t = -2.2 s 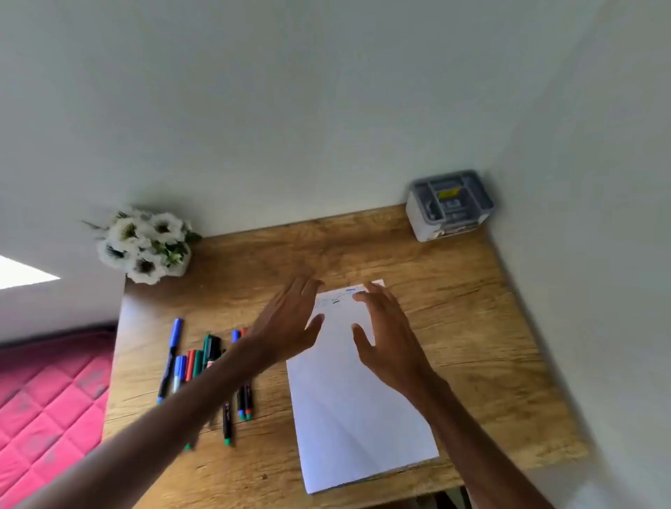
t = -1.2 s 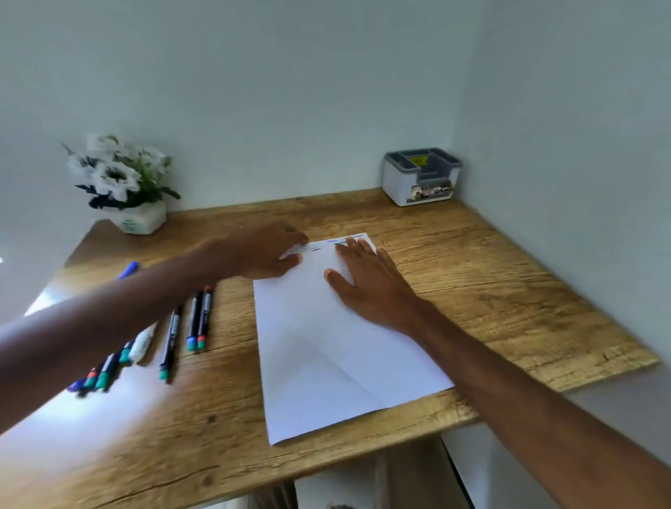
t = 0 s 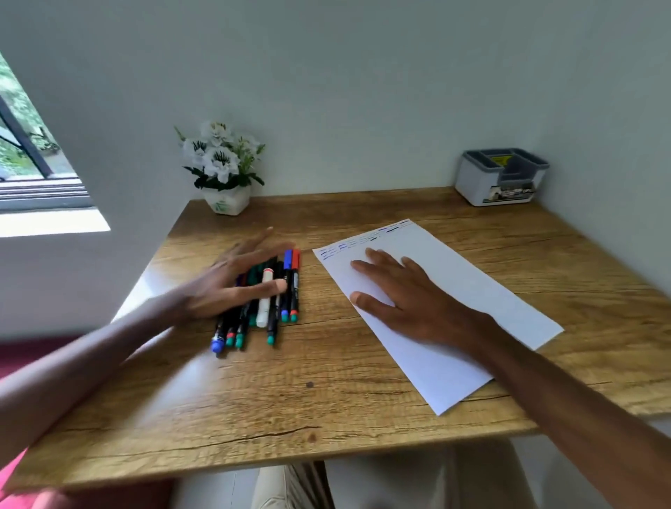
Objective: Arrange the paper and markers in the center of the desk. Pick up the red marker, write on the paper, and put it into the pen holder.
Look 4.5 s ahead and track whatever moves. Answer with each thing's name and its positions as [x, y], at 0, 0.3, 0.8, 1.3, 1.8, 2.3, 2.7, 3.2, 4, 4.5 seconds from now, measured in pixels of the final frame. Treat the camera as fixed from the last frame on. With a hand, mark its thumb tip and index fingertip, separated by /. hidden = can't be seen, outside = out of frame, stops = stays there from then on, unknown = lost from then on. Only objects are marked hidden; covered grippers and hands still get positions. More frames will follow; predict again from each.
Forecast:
white sheet of paper: [428, 299] [461, 291] [464, 288] [459, 306] [462, 304] [441, 302] stops
thin marker with red cap: [295, 284] [349, 285] [354, 288] [354, 289] [354, 290] [354, 290] [354, 290] [326, 294] [400, 245] [408, 236]
thin marker with blue cap: [286, 284] [342, 284] [348, 277] [344, 286] [300, 280] stops
thin marker with black cap: [276, 304] [338, 307] [352, 300] [348, 300] [299, 293] stops
bunch of assorted markers: [243, 304] [308, 314] [324, 315] [324, 321] [285, 324] stops
left hand: [284, 286]/[295, 241] [345, 287]/[352, 255] [349, 278]/[347, 255] [349, 282]/[339, 260] [350, 283]/[343, 259] [308, 234]/[303, 232] [292, 225]/[288, 241] [286, 221]/[286, 234] [361, 233]/[370, 216] [337, 232]/[338, 235]
right hand: [359, 294]/[353, 260] [391, 285]/[384, 254] [399, 294]/[387, 258] [396, 312]/[380, 273] [399, 317]/[383, 274] [338, 265]/[342, 256] [286, 280]/[294, 261] [299, 282]/[312, 285] [367, 237]/[357, 236] [399, 224]/[377, 214]

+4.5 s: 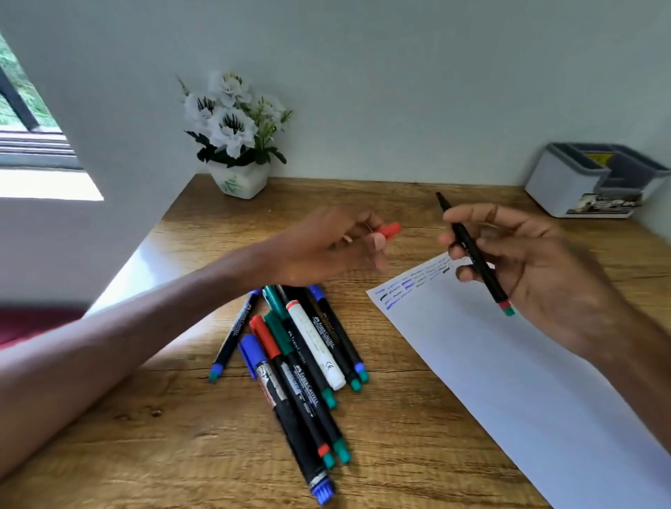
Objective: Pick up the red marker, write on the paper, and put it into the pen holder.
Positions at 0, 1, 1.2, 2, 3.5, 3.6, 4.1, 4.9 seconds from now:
thin marker with red cap: [474, 255] [525, 365] [523, 369] [513, 356] [516, 345] [515, 343] [544, 302] [515, 300]
left hand: [381, 242]/[380, 244] [415, 312]/[408, 305] [416, 318]/[416, 310] [416, 322]/[413, 311] [414, 320]/[413, 315] [414, 321]/[413, 315] [412, 299]/[419, 287] [426, 298]/[445, 274]
right hand: [472, 243]/[444, 226] [444, 365]/[434, 349] [436, 373]/[432, 370] [417, 371]/[420, 377] [426, 359]/[426, 365] [428, 356]/[425, 363] [477, 289]/[464, 281] [475, 292]/[467, 292]

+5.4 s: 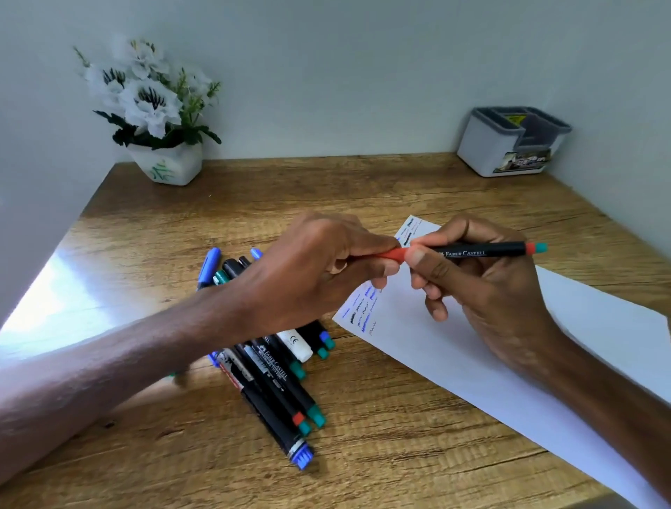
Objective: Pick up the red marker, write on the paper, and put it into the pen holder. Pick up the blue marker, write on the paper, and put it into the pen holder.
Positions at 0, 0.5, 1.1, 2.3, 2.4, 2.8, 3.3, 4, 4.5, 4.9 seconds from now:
thin marker with red cap: [456, 252] [460, 212] [549, 101] [518, 112] stops
thin marker with blue cap: [309, 320] [309, 320] [309, 320] [309, 320] [309, 320] [309, 320] [325, 264] [403, 235] [426, 206] [432, 216]
left hand: [389, 259]/[403, 243] [411, 194]/[408, 178] [425, 231]/[422, 205] [394, 194]/[387, 198] [360, 191]/[355, 194] [295, 201]/[300, 199] [310, 194]/[312, 204] [358, 225]/[358, 234] [329, 194]/[326, 213] [351, 241]/[337, 238]
right hand: [414, 257]/[417, 252] [468, 225]/[456, 203] [531, 117]/[606, 18] [452, 148]/[451, 132] [396, 198]/[391, 193] [272, 289]/[278, 271] [296, 245]/[306, 252] [368, 229]/[354, 229] [421, 198]/[392, 175] [381, 209]/[378, 220]

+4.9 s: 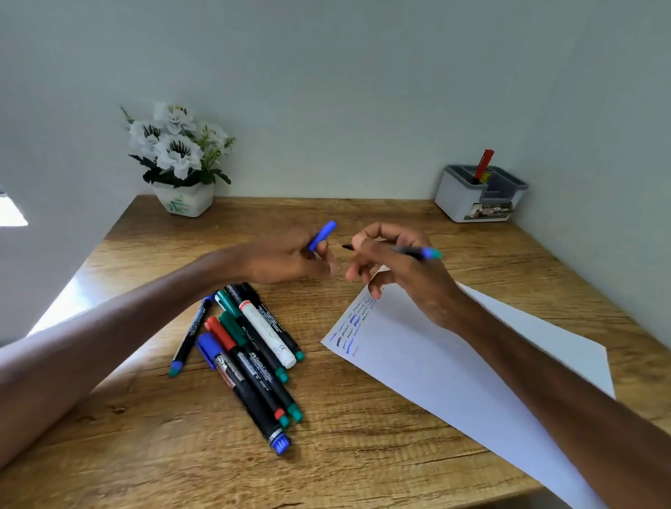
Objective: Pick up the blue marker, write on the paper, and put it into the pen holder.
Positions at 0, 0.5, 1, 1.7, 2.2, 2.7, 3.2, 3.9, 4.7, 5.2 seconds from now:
thin marker with blue cap: [393, 251] [431, 328] [422, 320] [420, 323] [419, 321] [423, 318] [421, 316] [440, 292] [431, 295] [416, 294]
left hand: [335, 270]/[324, 268] [352, 324]/[344, 265] [351, 322]/[341, 266] [349, 322]/[338, 267] [349, 321]/[339, 268] [350, 321]/[340, 269] [349, 321]/[340, 268] [350, 322]/[340, 270] [352, 280]/[362, 270] [365, 285]/[374, 282]
right hand: [359, 244]/[357, 253] [390, 330]/[380, 328] [376, 335]/[376, 341] [376, 339]/[375, 344] [376, 334]/[376, 342] [377, 331]/[379, 339] [379, 326]/[381, 334] [402, 285]/[396, 279] [405, 285]/[399, 279] [393, 291]/[399, 285]

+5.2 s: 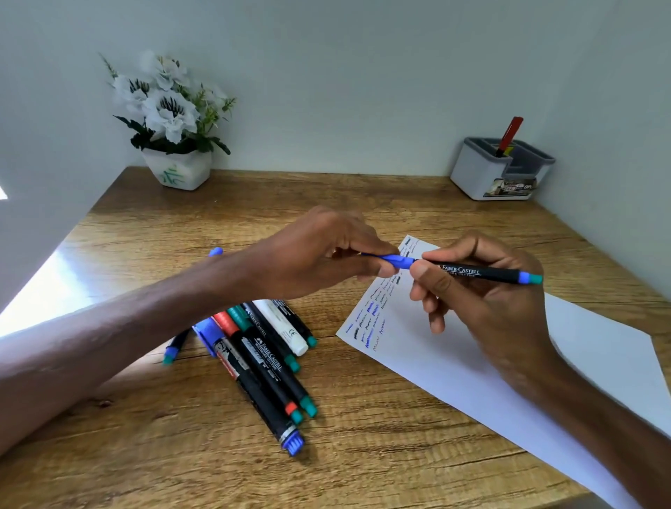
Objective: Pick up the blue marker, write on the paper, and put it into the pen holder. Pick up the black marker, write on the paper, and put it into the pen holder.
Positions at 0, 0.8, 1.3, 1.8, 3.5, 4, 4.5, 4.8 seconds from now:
thin marker with blue cap: [456, 270] [417, 256] [544, 133] [560, 111] [515, 149] stops
thin marker with black cap: [289, 316] [289, 316] [289, 316] [289, 316] [289, 316] [289, 316] [341, 240] [404, 227]
left hand: [387, 263]/[395, 260] [396, 226]/[401, 212] [416, 269]/[422, 242] [408, 284]/[418, 258] unknown
right hand: [421, 269]/[427, 262] [420, 266]/[422, 246] [522, 151]/[597, 48] [557, 103]/[608, 55] [356, 191]/[345, 183] [261, 283]/[257, 270] [319, 229]/[316, 245] [390, 209]/[377, 236]

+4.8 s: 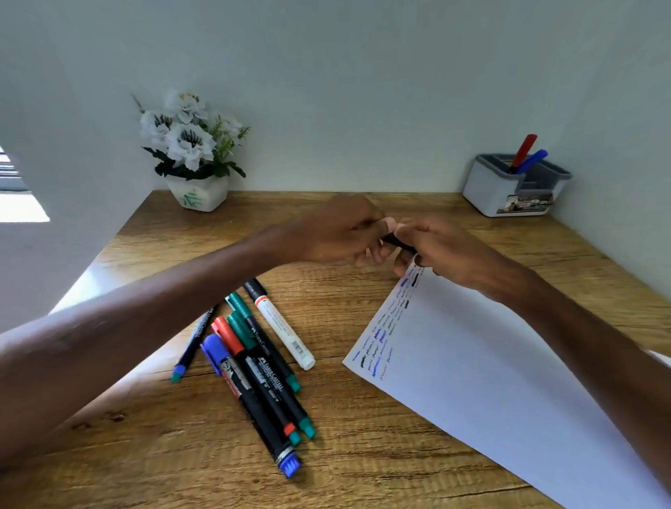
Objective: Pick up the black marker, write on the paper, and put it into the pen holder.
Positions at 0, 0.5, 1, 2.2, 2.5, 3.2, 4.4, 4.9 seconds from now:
white sheet of paper: [501, 373] [501, 373] [501, 373] [501, 373] [478, 342] stops
thin marker with black cap: [409, 248] [424, 238] [421, 243] [459, 201] [483, 219] [449, 282] stops
left hand: [392, 220]/[380, 251] [396, 240]/[391, 244] [390, 241]/[385, 242] [387, 310]/[399, 267] [368, 292]/[389, 256] [367, 301]/[385, 261] [364, 293]/[380, 252] [367, 298]/[378, 255]
right hand: [395, 229]/[383, 256] [396, 238]/[385, 240] [388, 240]/[376, 245] [435, 180]/[408, 198] [439, 217]/[417, 212] [402, 308]/[405, 311] [394, 311]/[398, 313] [397, 307]/[403, 310]

